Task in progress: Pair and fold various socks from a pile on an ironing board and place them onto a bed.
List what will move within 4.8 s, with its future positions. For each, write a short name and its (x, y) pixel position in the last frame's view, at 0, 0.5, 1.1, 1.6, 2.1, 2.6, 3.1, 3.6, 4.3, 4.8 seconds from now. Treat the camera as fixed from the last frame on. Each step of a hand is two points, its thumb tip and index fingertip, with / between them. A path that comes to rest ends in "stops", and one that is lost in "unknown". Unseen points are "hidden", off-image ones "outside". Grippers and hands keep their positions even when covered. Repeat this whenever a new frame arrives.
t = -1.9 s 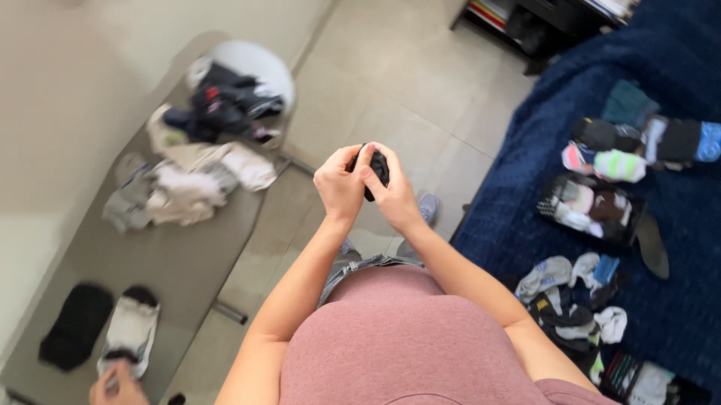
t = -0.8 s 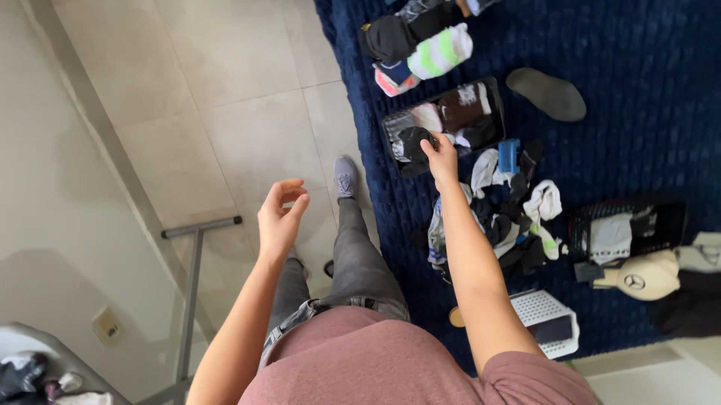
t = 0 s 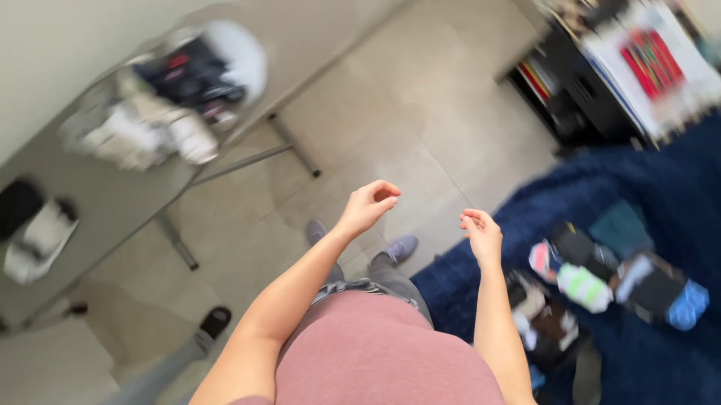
white sock with black heel and toe: (135, 130) (135, 130) (135, 130) (119, 89) (64, 159) (114, 211) (126, 218) (125, 209) (127, 213) (55, 232)
left hand: (394, 199)/(396, 192) (214, 193)/(215, 187) (129, 192)/(130, 188) (65, 158)/(62, 153) outside (32, 253)/(37, 261) (85, 250)/(73, 234) (74, 248)/(51, 230) (75, 248)/(49, 233) outside
right hand: (466, 216)/(465, 211) (236, 186)/(236, 180) (116, 157)/(81, 153) (64, 69)/(68, 78) outside/(7, 150) (72, 190)/(78, 181) (76, 220)/(55, 212) (76, 239)/(79, 227) (79, 205)/(59, 193) (11, 219)/(10, 207)

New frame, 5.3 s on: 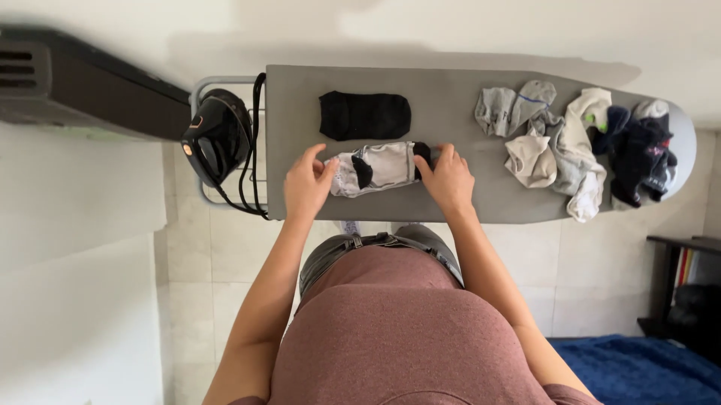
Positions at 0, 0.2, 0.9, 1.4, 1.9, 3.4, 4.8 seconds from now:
white sock with black heel and toe: (376, 180) (383, 169) (361, 160) (358, 158) (338, 169) (497, 256) outside
white sock with black heel and toe: (377, 166) (383, 165) (363, 158) (360, 156) (337, 170) (498, 257) outside
left hand: (338, 164)/(327, 149) (367, 173)/(363, 158) (371, 207)/(373, 185) (364, 211)/(367, 179) (338, 217)/(342, 201) (498, 240)/(495, 243) outside
right hand: (416, 158)/(440, 147) (410, 167)/(431, 160) (376, 168)/(382, 152) (376, 162)/(387, 161) (336, 181)/(343, 176) (517, 283)/(533, 262) outside

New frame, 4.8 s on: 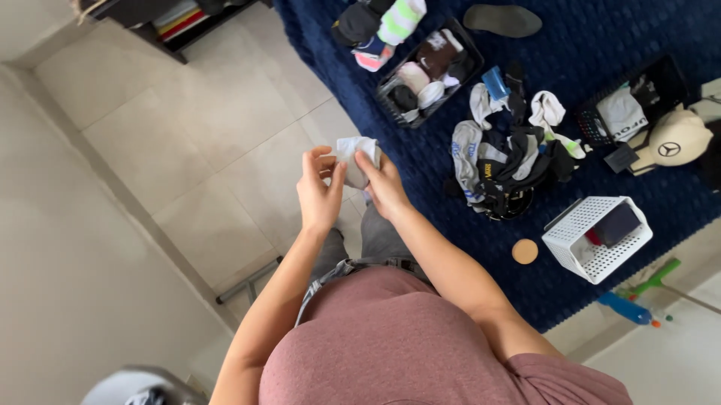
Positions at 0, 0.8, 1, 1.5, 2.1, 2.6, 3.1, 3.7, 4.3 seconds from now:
white sock with black heel and toe: (357, 159) (413, 88) (407, 73) (407, 73) (407, 73) (407, 73) (407, 73) (407, 73) hidden
white sock with black heel and toe: (357, 159) (413, 88) (407, 73) (407, 73) (407, 73) (407, 73) (407, 73) (407, 73) hidden
left hand: (341, 160)/(327, 153) (341, 119)/(341, 114) (319, 132)/(318, 127) (242, 330)/(234, 328) outside outside outside outside outside
right hand: (363, 151)/(358, 147) (422, 91)/(426, 86) (419, 81)/(425, 68) (247, 263)/(237, 264) outside outside outside outside outside

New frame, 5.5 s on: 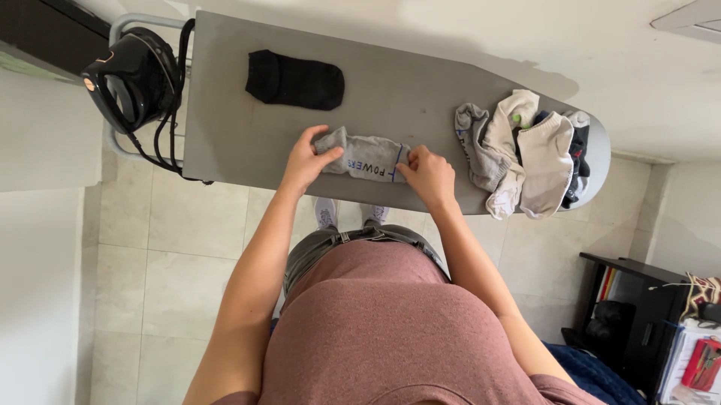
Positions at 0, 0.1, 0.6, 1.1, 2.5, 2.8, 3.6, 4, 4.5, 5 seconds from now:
gray sock with blue lettering: (364, 158) (367, 154) (363, 152) (365, 150) (386, 151) stops
gray sock with blue lettering: (477, 146) (477, 146) (477, 146) (477, 146) (477, 146) (477, 146) (477, 157) (437, 130) (440, 136) (425, 138)
left hand: (341, 151)/(327, 127) (342, 154)/(334, 123) (329, 164)/(331, 117) (341, 150)/(337, 125) (358, 168)/(357, 127) (348, 155)/(347, 130) (443, 172)/(456, 139) (453, 155)/(460, 108) (450, 167)/(454, 148) (435, 137)/(430, 133)
right hand: (399, 165)/(412, 160) (408, 158)/(415, 153) (399, 162)/(406, 153) (404, 150)/(420, 143) (364, 145)/(376, 137) (365, 153)/(362, 138) (487, 133)/(500, 130) (478, 140)/(476, 122) (466, 134)/(472, 122) (481, 120)/(473, 93)

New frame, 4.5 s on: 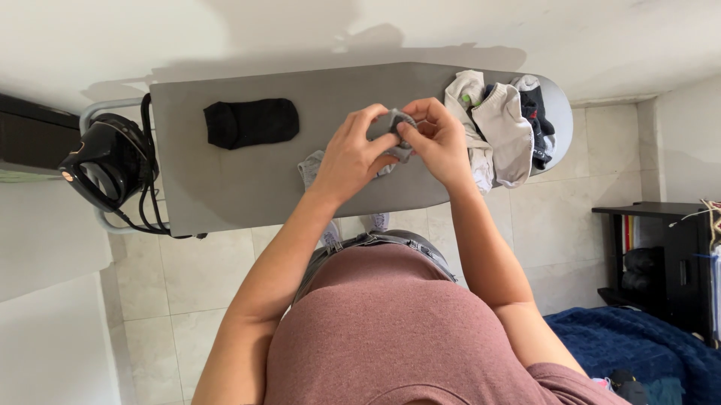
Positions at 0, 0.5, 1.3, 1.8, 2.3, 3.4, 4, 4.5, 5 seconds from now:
gray sock with blue lettering: (314, 168) (314, 168) (314, 168) (327, 173) (338, 177) (341, 163) (321, 160) (318, 160) (293, 169)
gray sock with blue lettering: (392, 134) (381, 140) (352, 151) (351, 153) (342, 163) (349, 160) (335, 159) (335, 156) (319, 161)
left hand: (398, 160)/(395, 141) (378, 136)/(373, 134) (303, 150)/(303, 153) (310, 154)/(312, 132) (317, 170)/(312, 160) (375, 193)/(375, 156) (367, 198)/(358, 165) (351, 204)/(343, 169) (344, 213)/(334, 180)
right hand: (405, 126)/(407, 114) (408, 110)/(396, 88) (401, 131)/(399, 126) (397, 121)/(403, 116) (372, 133)/(379, 124) (382, 154)/(398, 145) (362, 162)/(359, 148) (357, 159)/(370, 153) (328, 168)/(329, 154)

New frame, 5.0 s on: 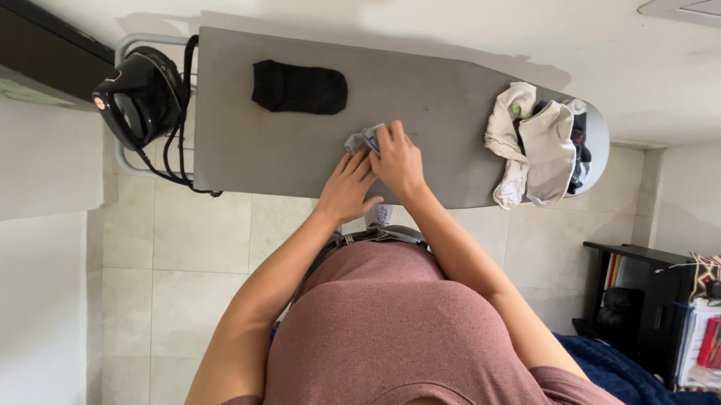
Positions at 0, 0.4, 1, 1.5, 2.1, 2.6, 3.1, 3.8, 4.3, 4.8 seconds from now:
gray sock with blue lettering: (365, 142) (356, 146) (425, 163) (529, 282) (629, 383) outside outside outside stops
gray sock with blue lettering: (365, 142) (357, 146) (423, 162) (524, 278) (623, 379) outside outside outside stops
left hand: (382, 199)/(379, 163) (329, 176)/(331, 168) (412, 173)/(414, 170) (528, 262)/(530, 264) (657, 375)/(651, 382) outside outside outside outside outside
right hand: (375, 150)/(381, 136) (350, 163)/(363, 145) (432, 193)/(439, 186) (546, 304)/(559, 296) outside/(657, 398) outside outside outside outside outside

